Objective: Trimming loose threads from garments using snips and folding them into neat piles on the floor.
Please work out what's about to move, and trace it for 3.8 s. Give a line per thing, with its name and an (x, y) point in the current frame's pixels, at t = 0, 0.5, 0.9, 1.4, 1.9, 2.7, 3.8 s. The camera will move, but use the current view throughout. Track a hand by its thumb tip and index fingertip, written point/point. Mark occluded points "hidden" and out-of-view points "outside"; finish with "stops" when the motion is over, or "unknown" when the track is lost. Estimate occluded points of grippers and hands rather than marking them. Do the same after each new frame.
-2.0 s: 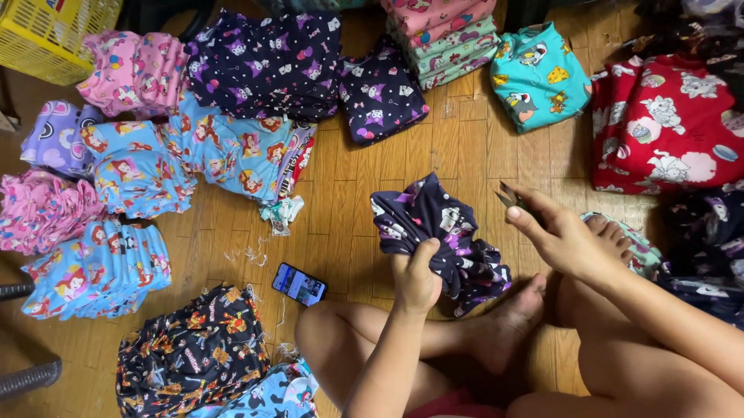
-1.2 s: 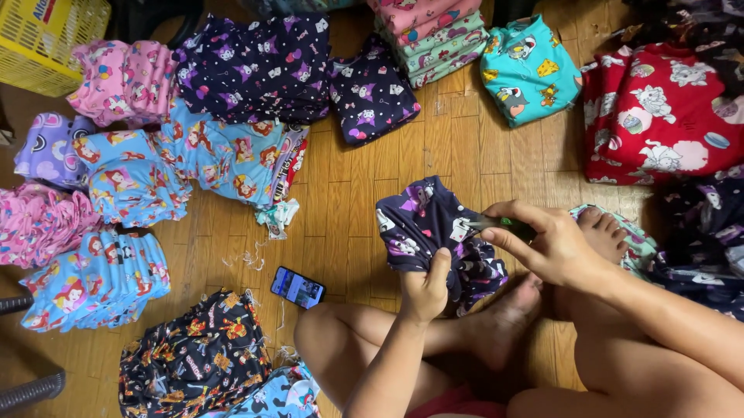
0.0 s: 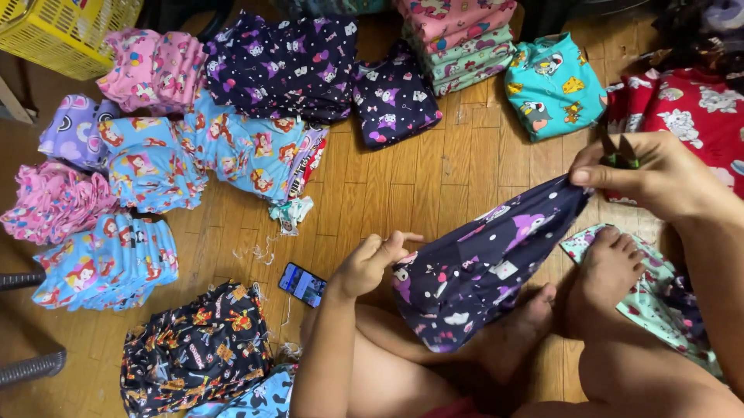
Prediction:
navy cartoon-print shirt: (482, 261) (488, 275) (483, 261) (462, 242) (460, 240) (462, 243) (454, 214)
green-handled thread snips: (618, 154) (532, 223) (530, 210) (535, 201) (531, 215) (516, 224) (666, 240)
left hand: (399, 237)/(403, 275) (482, 276)/(465, 245) (444, 244)/(457, 248) (469, 226)/(459, 193) (472, 236)/(451, 195) (473, 230)/(444, 193) (360, 235)/(357, 227)
right hand: (582, 178)/(580, 173) (500, 251)/(505, 250) (506, 223)/(509, 227) (507, 212)/(509, 189) (507, 228)/(499, 224) (499, 230)/(499, 213) (545, 229)/(561, 217)

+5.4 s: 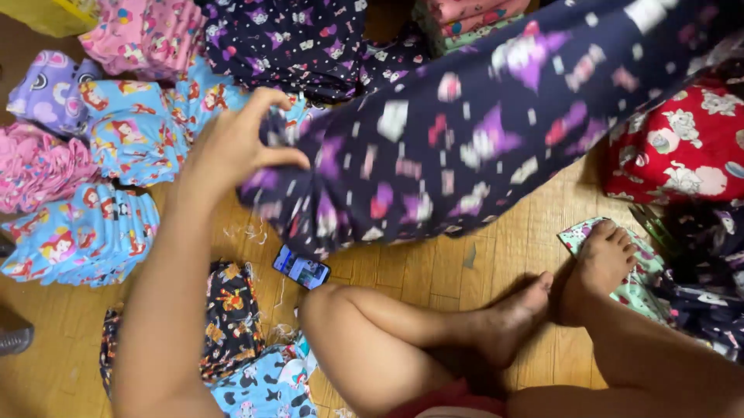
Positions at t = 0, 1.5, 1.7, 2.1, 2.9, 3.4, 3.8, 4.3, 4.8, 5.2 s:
navy cartoon-print shirt: (465, 145) (451, 204) (453, 206) (453, 206) (453, 206) (453, 206) (453, 206) (446, 207) (432, 185) (439, 194)
navy cartoon-print shorts: (285, 41) (285, 41) (285, 41) (285, 39) (429, 162) (515, 190) (478, 186) (458, 199) hidden hidden
left hand: (297, 164)/(276, 114) (347, 172)/(345, 178) (338, 111)/(337, 108) (347, 88)/(338, 76) (365, 78)/(374, 77) (402, 231)/(434, 220) (372, 205)/(376, 191) (392, 297)/(394, 287) (351, 196)/(345, 187) (391, 244)/(383, 221)
right hand: (595, 245)/(606, 236) (517, 224)/(519, 228) (507, 212)/(498, 213) (535, 167)/(532, 163) (395, 138)/(412, 148) (525, 120)/(505, 137) (537, 130)/(528, 128) (562, 244)/(573, 238) (539, 164)/(534, 160) (495, 218)/(503, 197)

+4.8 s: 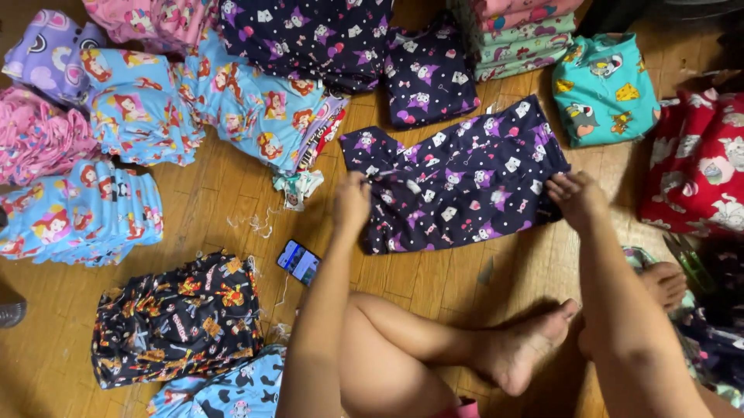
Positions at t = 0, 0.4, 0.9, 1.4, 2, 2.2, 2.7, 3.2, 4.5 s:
navy cartoon-print shirt: (456, 186) (461, 196) (457, 195) (470, 201) (468, 219) (495, 212) (436, 228) (429, 231) (427, 231)
left hand: (369, 190)/(364, 180) (407, 245)/(400, 220) (374, 150)/(371, 126) (367, 173)/(373, 166) (420, 230)/(410, 208) (389, 215)/(397, 210) (379, 212)/(383, 219) (369, 199)/(399, 197) (318, 277)/(279, 246)
right hand: (575, 174)/(569, 169) (519, 228)/(530, 206) (523, 152)/(520, 134) (549, 150)/(548, 144) (543, 197)/(558, 203) (580, 177)/(599, 176) (445, 236)/(455, 216) (447, 276)/(425, 265) (480, 218)/(488, 206)

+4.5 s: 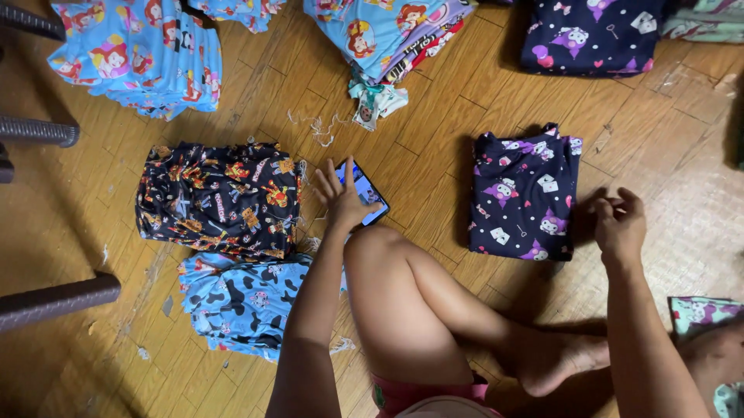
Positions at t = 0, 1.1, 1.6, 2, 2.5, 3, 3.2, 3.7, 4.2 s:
navy cartoon-print shirt: (523, 195) outside outside stops
navy cartoon-print shirt: hidden hidden hidden outside (573, 218) (537, 203) (537, 203) (663, 189) (613, 233)
left hand: (379, 205)/(347, 157) outside (559, 142)/(544, 116) (556, 185)/(538, 160) (512, 193)/(508, 178) (518, 212)/(514, 204) (479, 172)/(472, 159) (579, 188)/(573, 161) (555, 227)/(555, 222)
right hand: (603, 204)/(621, 192) (701, 12)/outside outside outside outside outside outside outside outside

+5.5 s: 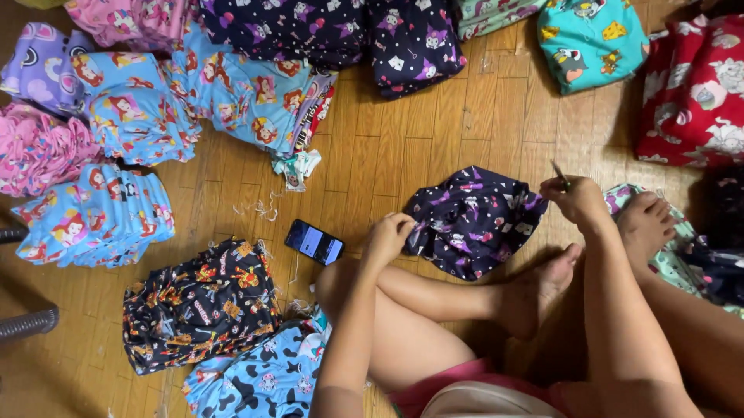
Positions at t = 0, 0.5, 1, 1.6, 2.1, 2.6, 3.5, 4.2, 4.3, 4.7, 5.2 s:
green-handled thread snips: (561, 178) (503, 204) (562, 222) (552, 207) (543, 192) (533, 221) (567, 203) (572, 228) (588, 215) (557, 187) (562, 229)
navy cartoon-print shirt: (474, 221) (472, 236) (481, 236) (462, 249) (444, 246) (448, 242) (462, 257) (507, 267) (506, 264) (507, 259) (509, 266)
left hand: (413, 227)/(414, 224) (458, 222)/(464, 220) (441, 221)/(449, 209) (420, 245)/(448, 209) (451, 206)/(417, 171) (460, 211)/(417, 168) (460, 228)/(449, 238) (450, 206)/(458, 252) (450, 221)/(451, 257) (471, 211)/(471, 222) (471, 226)/(479, 215)
right hand: (542, 195)/(543, 189) (473, 228)/(467, 206) (509, 235)/(499, 211) (483, 225)/(478, 226) (490, 192)/(489, 151) (465, 218)/(471, 197) (515, 196)/(508, 169) (498, 234)/(493, 226) (508, 224)/(503, 215) (504, 197)/(499, 149) (504, 223)/(496, 209)

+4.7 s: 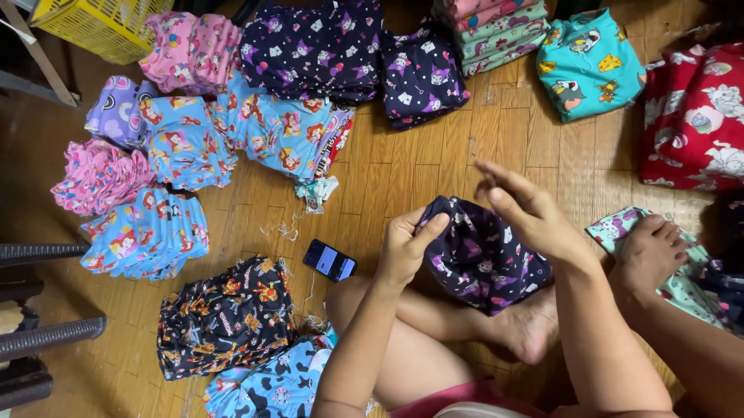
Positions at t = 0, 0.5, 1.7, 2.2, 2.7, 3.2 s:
green-handled thread snips: (493, 183) (491, 215) (533, 189) (478, 199) (485, 212) (524, 176)
navy cartoon-print shirt: (482, 258) (486, 265) (463, 238) (451, 247) (423, 216) (449, 227)
left hand: (450, 215)/(451, 225) (451, 229)/(459, 220) (425, 218)/(429, 209) (449, 228)/(440, 198) (455, 220)/(429, 204) (469, 196)/(449, 184)
right hand: (482, 205)/(478, 164) (481, 227)/(475, 216) (513, 196)/(507, 195) (467, 210)/(467, 185) (467, 223)/(476, 198) (515, 182)/(521, 170)

